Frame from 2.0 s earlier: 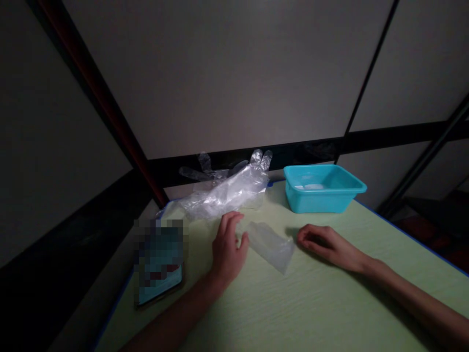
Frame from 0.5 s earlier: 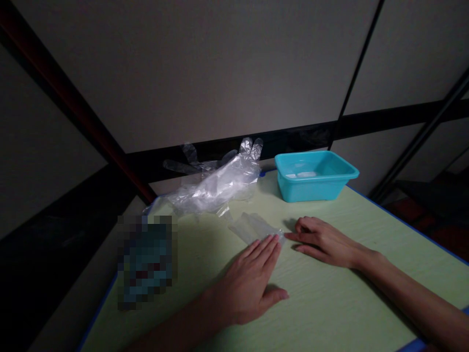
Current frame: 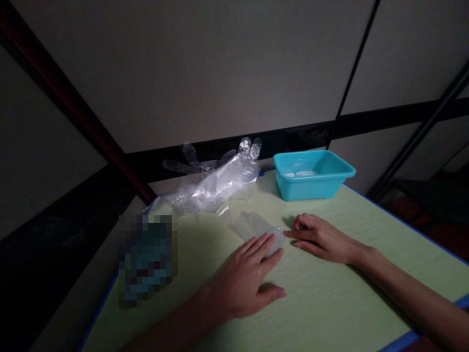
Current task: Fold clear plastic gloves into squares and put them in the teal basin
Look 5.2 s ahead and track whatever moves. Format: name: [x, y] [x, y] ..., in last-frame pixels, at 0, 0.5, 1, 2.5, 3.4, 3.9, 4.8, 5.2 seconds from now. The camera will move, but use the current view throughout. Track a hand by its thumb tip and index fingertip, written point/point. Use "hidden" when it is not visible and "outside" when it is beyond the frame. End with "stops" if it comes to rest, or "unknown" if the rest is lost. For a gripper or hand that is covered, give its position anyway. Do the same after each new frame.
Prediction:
folded clear plastic glove: [258, 232] [258, 230] [262, 237] [255, 241] [260, 238] [259, 242] [259, 237] [256, 235]
left hand: [283, 298]/[285, 253] [280, 287]/[283, 245] [286, 308]/[291, 253] [293, 328]/[293, 263] [290, 329]/[293, 262] [291, 327]/[294, 263] [290, 325]/[294, 263] [292, 332]/[291, 265]
right hand: [296, 246]/[283, 235] [297, 246]/[285, 237] [300, 271]/[294, 273] [254, 249]/[235, 229] [249, 222]/[242, 200] unknown

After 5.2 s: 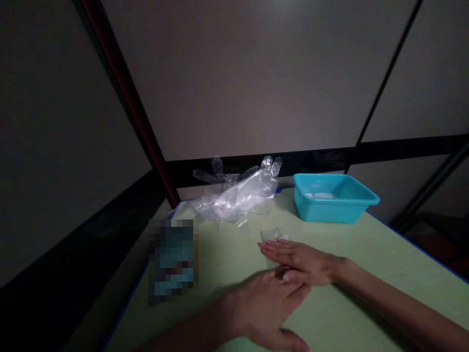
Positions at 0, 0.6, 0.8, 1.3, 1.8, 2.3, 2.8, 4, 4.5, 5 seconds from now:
folded clear plastic glove: [277, 250] [274, 255] [275, 256] [280, 263] [281, 263] [288, 268] [284, 258] [281, 259] [280, 255] [281, 254]
left hand: outside/[312, 288] outside/[316, 285] outside/[314, 284] outside/[322, 299] outside/[323, 302] [287, 300]/[293, 262] [295, 341]/[303, 276] outside/[315, 296] outside/[316, 296] outside/[318, 295]
right hand: [283, 283]/[261, 254] [276, 264]/[260, 238] [276, 261]/[259, 238] [276, 260]/[260, 237] [277, 251]/[260, 237] [276, 247]/[260, 237] [275, 251]/[260, 236] [275, 248]/[261, 231] [303, 239]/[289, 239] [301, 240]/[289, 238]

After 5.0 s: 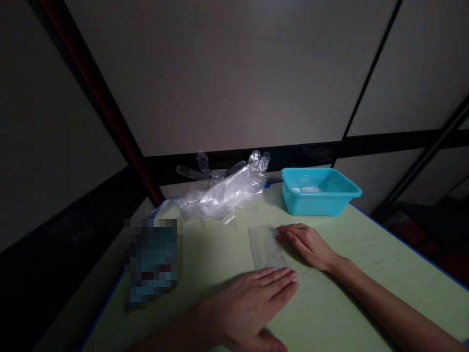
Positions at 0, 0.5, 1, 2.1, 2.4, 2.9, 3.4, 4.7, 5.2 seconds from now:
folded clear plastic glove: [267, 250] [267, 249] [268, 250] [276, 251] [275, 250] [274, 250] [273, 247] [272, 248] [270, 237]
right hand: [287, 235]/[276, 233] [290, 235]/[276, 233] [287, 240]/[275, 240] [293, 269]/[293, 273] [293, 276]/[304, 282] [294, 270]/[303, 280] [300, 267]/[296, 273] [288, 269]/[278, 264] [278, 235]/[283, 238]

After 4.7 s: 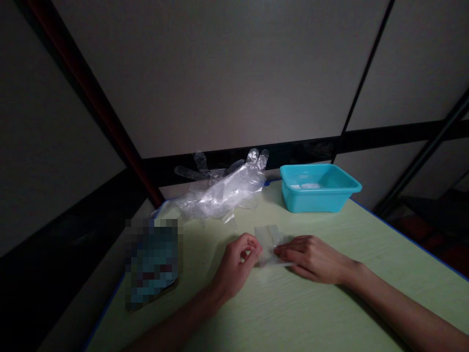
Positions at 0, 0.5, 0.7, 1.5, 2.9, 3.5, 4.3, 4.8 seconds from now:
folded clear plastic glove: [271, 245] [269, 235] [269, 237] [264, 238] [267, 242] [268, 243] [270, 238] [267, 236]
left hand: [258, 249]/[262, 251] [252, 247]/[253, 233] [257, 246]/[249, 225] [260, 246]/[250, 223] [264, 262]/[268, 235] [265, 263]/[268, 234] [258, 261]/[263, 231] [256, 251]/[260, 228]
right hand: [287, 266]/[278, 262] [277, 233]/[282, 235] [276, 231]/[276, 223] [262, 266]/[258, 231] [265, 269]/[262, 231] [266, 269]/[262, 230] [280, 249]/[279, 251] [280, 241]/[272, 242]

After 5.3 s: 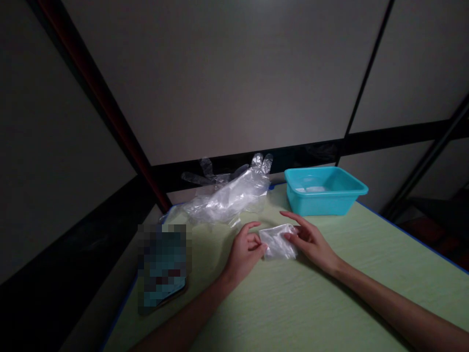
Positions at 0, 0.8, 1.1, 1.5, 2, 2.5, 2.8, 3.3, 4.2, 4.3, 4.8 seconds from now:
left hand: [268, 245]/[261, 226] [263, 235]/[261, 245] [261, 235]/[260, 245] [258, 232]/[258, 243] [268, 239]/[262, 219] [270, 242]/[272, 232] [269, 242]/[271, 239] [263, 236]/[262, 226] [274, 248]/[271, 239] [273, 249]/[270, 237] [274, 248]/[266, 224]
right hand: [285, 235]/[279, 215] [278, 249]/[269, 242] [278, 249]/[269, 243] [278, 250]/[269, 242] [281, 240]/[273, 231] [280, 244]/[270, 234] [279, 247]/[270, 238] [280, 245]/[271, 238] [279, 245]/[271, 233] [279, 246]/[271, 231] [279, 246]/[272, 222]

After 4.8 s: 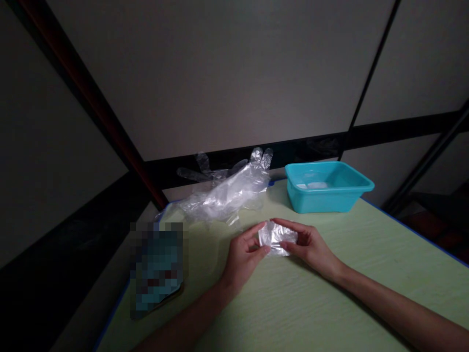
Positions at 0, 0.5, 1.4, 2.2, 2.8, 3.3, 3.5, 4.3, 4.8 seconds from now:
folded clear plastic glove: [277, 239] [276, 237] [281, 263] [279, 264] [279, 258] [276, 252] [273, 250] [272, 248] [276, 237]
left hand: [273, 248]/[266, 223] [273, 247]/[261, 217] [271, 244]/[266, 253] [275, 244]/[266, 253] [270, 241]/[264, 251] [268, 237]/[260, 249] [265, 236]/[258, 249] [263, 234]/[256, 245] [251, 228]/[256, 237]
right hand: [280, 246]/[272, 221] [281, 245]/[276, 212] [284, 245]/[275, 225] [282, 245]/[273, 229] [280, 246]/[277, 220] [283, 241]/[281, 217] [285, 238]/[284, 215] [282, 243]/[282, 221] [288, 233]/[288, 214]

